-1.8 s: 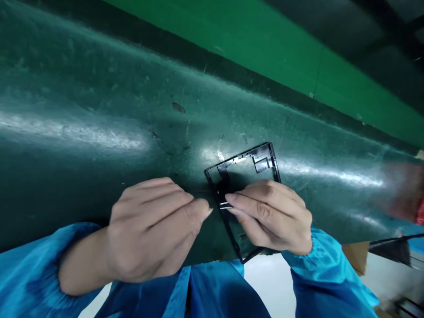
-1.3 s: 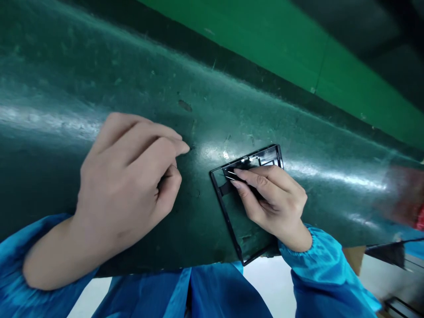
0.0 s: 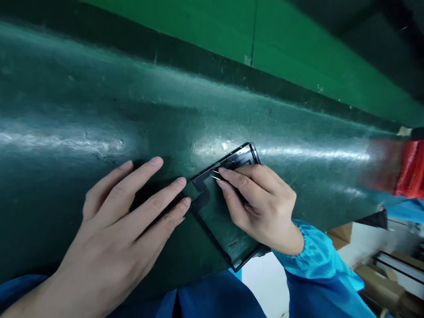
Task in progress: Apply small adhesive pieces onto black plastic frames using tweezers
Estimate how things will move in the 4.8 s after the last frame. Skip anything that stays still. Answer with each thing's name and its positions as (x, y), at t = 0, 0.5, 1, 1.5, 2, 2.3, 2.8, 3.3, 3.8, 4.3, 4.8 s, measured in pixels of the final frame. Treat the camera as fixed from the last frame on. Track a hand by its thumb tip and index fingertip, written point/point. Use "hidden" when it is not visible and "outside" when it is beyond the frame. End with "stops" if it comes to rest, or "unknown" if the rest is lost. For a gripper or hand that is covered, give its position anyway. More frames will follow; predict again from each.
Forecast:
tweezers: (222, 178) (230, 173) (236, 167) (240, 161) (242, 158) (234, 163) (211, 181) (199, 187) (194, 199) (188, 217) (209, 200)
left hand: (171, 214)/(191, 205) (163, 228)/(189, 222) (162, 228)/(187, 224) (165, 228)/(184, 228) (168, 226)/(185, 226) (174, 224)/(188, 222) (177, 214)/(189, 219) (179, 211)/(187, 216) (179, 214)/(184, 217) (182, 227)/(180, 236) (159, 217)/(139, 218)
right hand: (224, 186)/(221, 171) (233, 181)/(230, 168) (239, 176)/(238, 162) (244, 169)/(240, 158) (247, 164)/(243, 154) (241, 172)/(235, 160) (218, 187)/(212, 175) (207, 196)/(201, 185) (202, 204)/(197, 197) (195, 213)/(181, 197) (205, 215)/(199, 190)

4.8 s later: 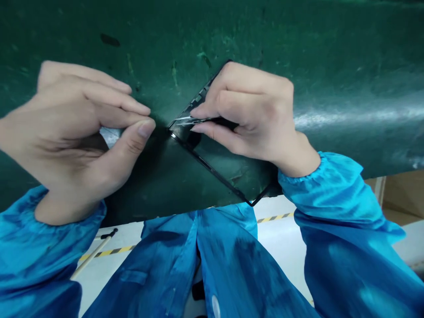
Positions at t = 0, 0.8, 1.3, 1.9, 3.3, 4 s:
black plastic frame: (224, 141) (208, 121) (215, 117) (216, 111) stops
tweezers: (201, 120) (229, 152) (190, 169) (193, 168) (193, 166) (192, 173)
left hand: (145, 118)/(135, 131) (162, 132)/(165, 116) (182, 141)/(194, 126) (185, 133)/(197, 119) (178, 134)/(202, 119) (179, 133)/(197, 119)
right hand: (193, 124)/(193, 118) (221, 157)/(214, 159) (200, 170)/(197, 163) (205, 170)/(203, 167) (205, 167)/(196, 163) (200, 174)/(202, 171)

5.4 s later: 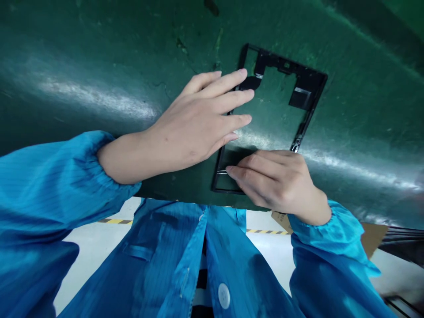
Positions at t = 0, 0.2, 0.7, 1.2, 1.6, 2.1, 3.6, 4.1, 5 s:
tweezers: (225, 172) (224, 173) (226, 176) (225, 171) (223, 174) (226, 174) (221, 180) stops
left hand: (233, 130)/(248, 124) (233, 129)/(247, 122) (233, 129)/(247, 123) (234, 130)/(248, 123) (232, 130)/(246, 123) (230, 130)/(253, 127) (229, 130)/(252, 126) (230, 134)/(255, 131) (230, 134)/(250, 130)
right hand: (235, 175)/(235, 172) (234, 176)/(233, 172) (235, 178)/(234, 175) (236, 174)/(234, 171) (234, 178)/(237, 178) (235, 178)/(234, 176) (230, 181)/(235, 183) (229, 183)/(225, 177) (228, 183)/(225, 177)

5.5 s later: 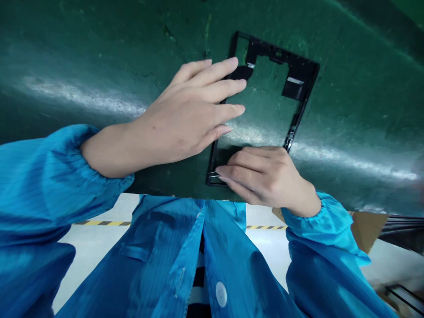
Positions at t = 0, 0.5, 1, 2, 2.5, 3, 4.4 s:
black plastic frame: (260, 113) (260, 114) (260, 113) (263, 134) stops
tweezers: (217, 175) (217, 175) (219, 169) (258, 146) (238, 149) (238, 142) (257, 109)
left hand: (225, 130)/(247, 123) (224, 130)/(250, 123) (226, 130)/(250, 126) (248, 125)/(231, 144) (224, 107)/(222, 112) (215, 111)/(230, 99) (229, 121)/(240, 82)
right hand: (225, 177)/(221, 170) (226, 176)/(224, 174) (228, 172)/(225, 167) (246, 151)/(249, 143) (236, 155)/(232, 148) (239, 150)/(234, 140) (251, 119)/(246, 104)

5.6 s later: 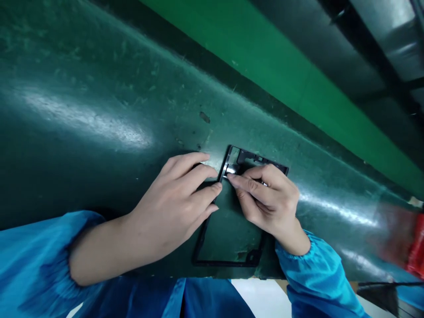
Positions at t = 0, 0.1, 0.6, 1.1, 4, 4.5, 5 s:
tweezers: (232, 178) (231, 176) (235, 174) (235, 170) (307, 145) (307, 142) (302, 142)
right hand: (240, 185)/(229, 179) (240, 184)/(230, 177) (241, 181)/(234, 173) (239, 176)/(235, 167) (287, 133)/(288, 143) (289, 132)/(293, 145) (286, 133)/(290, 142)

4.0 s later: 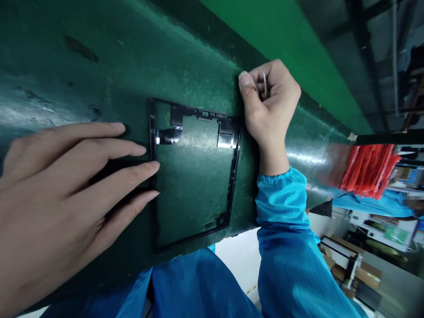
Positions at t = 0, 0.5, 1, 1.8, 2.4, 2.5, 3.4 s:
tweezers: (265, 85) (265, 80) (260, 82) (265, 125) (283, 157) (285, 156) (306, 191)
right hand: (241, 71)/(247, 90) (244, 70)/(253, 90) (243, 75)/(250, 88) (237, 114)/(245, 113) (268, 154)/(273, 143) (266, 159)/(276, 143) (43, 73)/outside

